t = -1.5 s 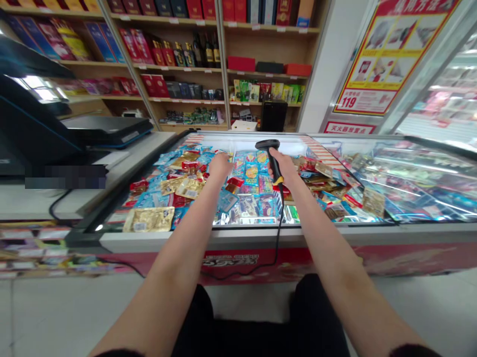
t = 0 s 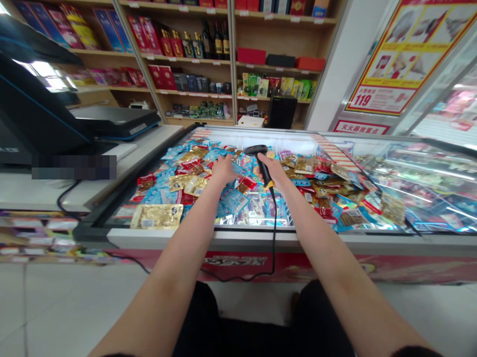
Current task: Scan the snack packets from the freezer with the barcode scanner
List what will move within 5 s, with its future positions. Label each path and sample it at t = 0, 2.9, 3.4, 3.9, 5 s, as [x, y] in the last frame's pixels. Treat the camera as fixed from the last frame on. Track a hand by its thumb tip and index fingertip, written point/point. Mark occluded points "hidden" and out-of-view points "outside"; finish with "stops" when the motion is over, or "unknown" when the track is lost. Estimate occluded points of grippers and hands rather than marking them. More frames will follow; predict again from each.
black barcode scanner: [260, 159] [261, 157] [268, 157] [324, 156] [274, 155]
blue snack packet: hidden hidden [240, 154] [297, 156] hidden
red snack packet: [245, 184] [245, 184] [245, 184] [245, 184] [246, 174]
right hand: [257, 153]/[260, 163] [259, 149]/[259, 163] [267, 148]/[265, 162] [323, 145]/[319, 158] [270, 145]/[274, 158]

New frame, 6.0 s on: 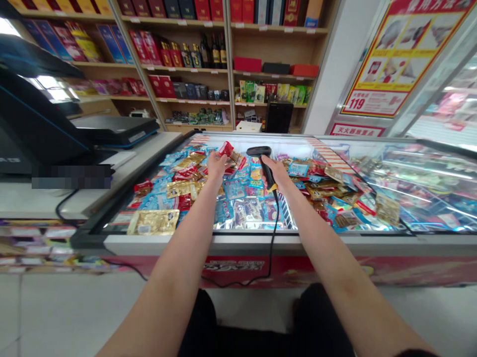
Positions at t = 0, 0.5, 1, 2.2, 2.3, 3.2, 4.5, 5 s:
black barcode scanner: [264, 161] [260, 165] [259, 166] [293, 159] [302, 158] [286, 165] [255, 167] [256, 167]
red snack packet: [230, 156] [227, 157] [226, 157] [255, 164] [268, 163] hidden hidden hidden
blue snack packet: [234, 189] [234, 189] [234, 189] hidden hidden hidden [221, 160] [221, 160]
left hand: [226, 156]/[221, 156] [220, 153]/[218, 153] [218, 153]/[216, 153] [250, 157]/[246, 159] [261, 157]/[257, 158] [245, 180]/[245, 175] [227, 162]/[223, 160] [224, 162]/[222, 160]
right hand: [260, 154]/[262, 165] [256, 161]/[261, 171] [255, 163]/[263, 175] [293, 149]/[291, 163] [302, 148]/[299, 162] [283, 155]/[285, 170] [252, 161]/[256, 173] [253, 162]/[255, 173]

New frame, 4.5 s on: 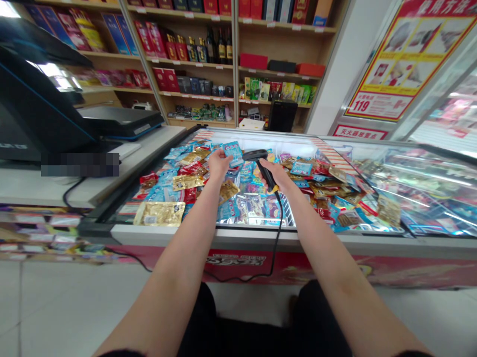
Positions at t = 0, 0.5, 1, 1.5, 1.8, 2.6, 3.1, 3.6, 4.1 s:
black barcode scanner: [261, 164] [261, 164] [261, 164] [262, 164] [262, 164] [262, 164] [273, 162] [305, 158] [301, 158]
blue snack packet: [232, 154] [232, 154] [231, 154] [231, 153] [232, 153] [231, 152] [241, 154] [280, 162] hidden
left hand: [232, 157]/[228, 155] [229, 157]/[227, 156] [229, 157]/[228, 154] [229, 157]/[229, 154] [229, 157]/[228, 154] [228, 157]/[228, 151] [236, 159]/[236, 154] [273, 168]/[270, 158] [267, 173]/[268, 169]
right hand: [258, 158]/[261, 170] [259, 158]/[260, 170] [259, 158]/[262, 171] [260, 158]/[263, 172] [259, 158]/[264, 171] [260, 157]/[262, 171] [270, 154]/[272, 168] [305, 149]/[302, 161] [299, 150]/[299, 162]

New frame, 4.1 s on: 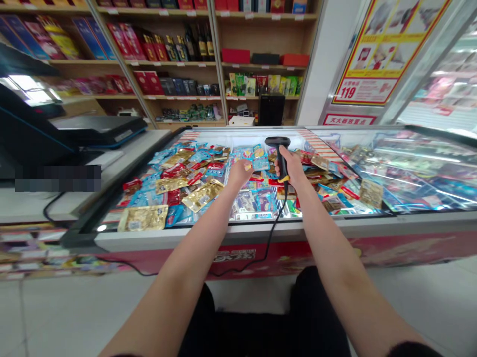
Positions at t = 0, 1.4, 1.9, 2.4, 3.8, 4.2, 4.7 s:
black barcode scanner: [280, 151] [250, 153] [251, 154] [254, 150] [245, 159] stops
gold snack packet: [203, 194] hidden [215, 166] [224, 157] [220, 150] stops
left hand: [251, 169]/[252, 165] [229, 167]/[224, 162] [224, 175]/[215, 163] [219, 155]/[218, 152] [221, 155]/[215, 147] stops
right hand: [278, 143]/[279, 155] [245, 146]/[250, 157] [245, 145]/[252, 157] [250, 142]/[253, 154] [240, 154]/[247, 165] stops

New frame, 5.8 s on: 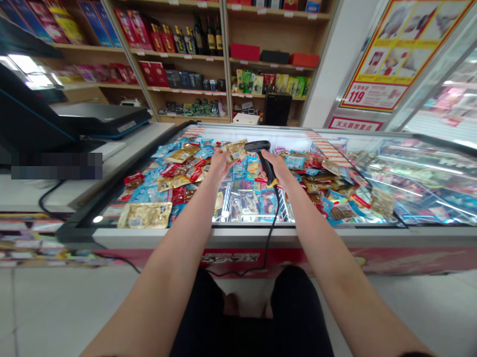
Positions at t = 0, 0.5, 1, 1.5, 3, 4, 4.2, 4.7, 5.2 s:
black barcode scanner: [263, 156] [293, 150] [293, 154] [253, 155] [251, 159] [251, 160] [252, 159] stops
gold snack packet: [235, 151] [264, 152] [277, 160] hidden hidden hidden hidden hidden hidden
left hand: [235, 153]/[227, 148] [263, 154]/[255, 149] [259, 165]/[252, 162] [233, 159]/[218, 161] [224, 150]/[217, 146] stops
right hand: [260, 147]/[263, 161] [292, 140]/[291, 155] [290, 144]/[290, 157] [247, 148]/[254, 159] [247, 154]/[253, 166] [247, 154]/[254, 167] [249, 154]/[254, 168] [248, 153]/[254, 169] [251, 149]/[255, 163]

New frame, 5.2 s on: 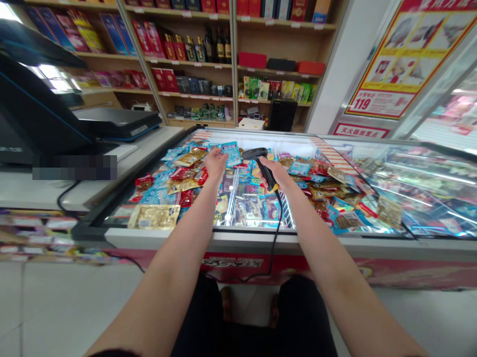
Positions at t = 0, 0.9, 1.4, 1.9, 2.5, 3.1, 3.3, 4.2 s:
black barcode scanner: [261, 162] [305, 157] [267, 156] [265, 159] stops
blue snack packet: [231, 154] [271, 158] hidden hidden hidden hidden hidden hidden
red snack packet: hidden hidden hidden [232, 164] [240, 159] [234, 153] stops
left hand: [229, 155]/[225, 150] [270, 166]/[269, 162] [235, 163]/[231, 163] [232, 162]/[230, 163] [237, 167]/[236, 159] [235, 159]/[234, 157] stops
right hand: [258, 155]/[262, 168] [304, 147]/[303, 162] [263, 149]/[267, 161] [260, 152]/[264, 165] [262, 149]/[264, 163] [263, 149]/[263, 161] [263, 149]/[262, 162] [261, 150]/[261, 166]

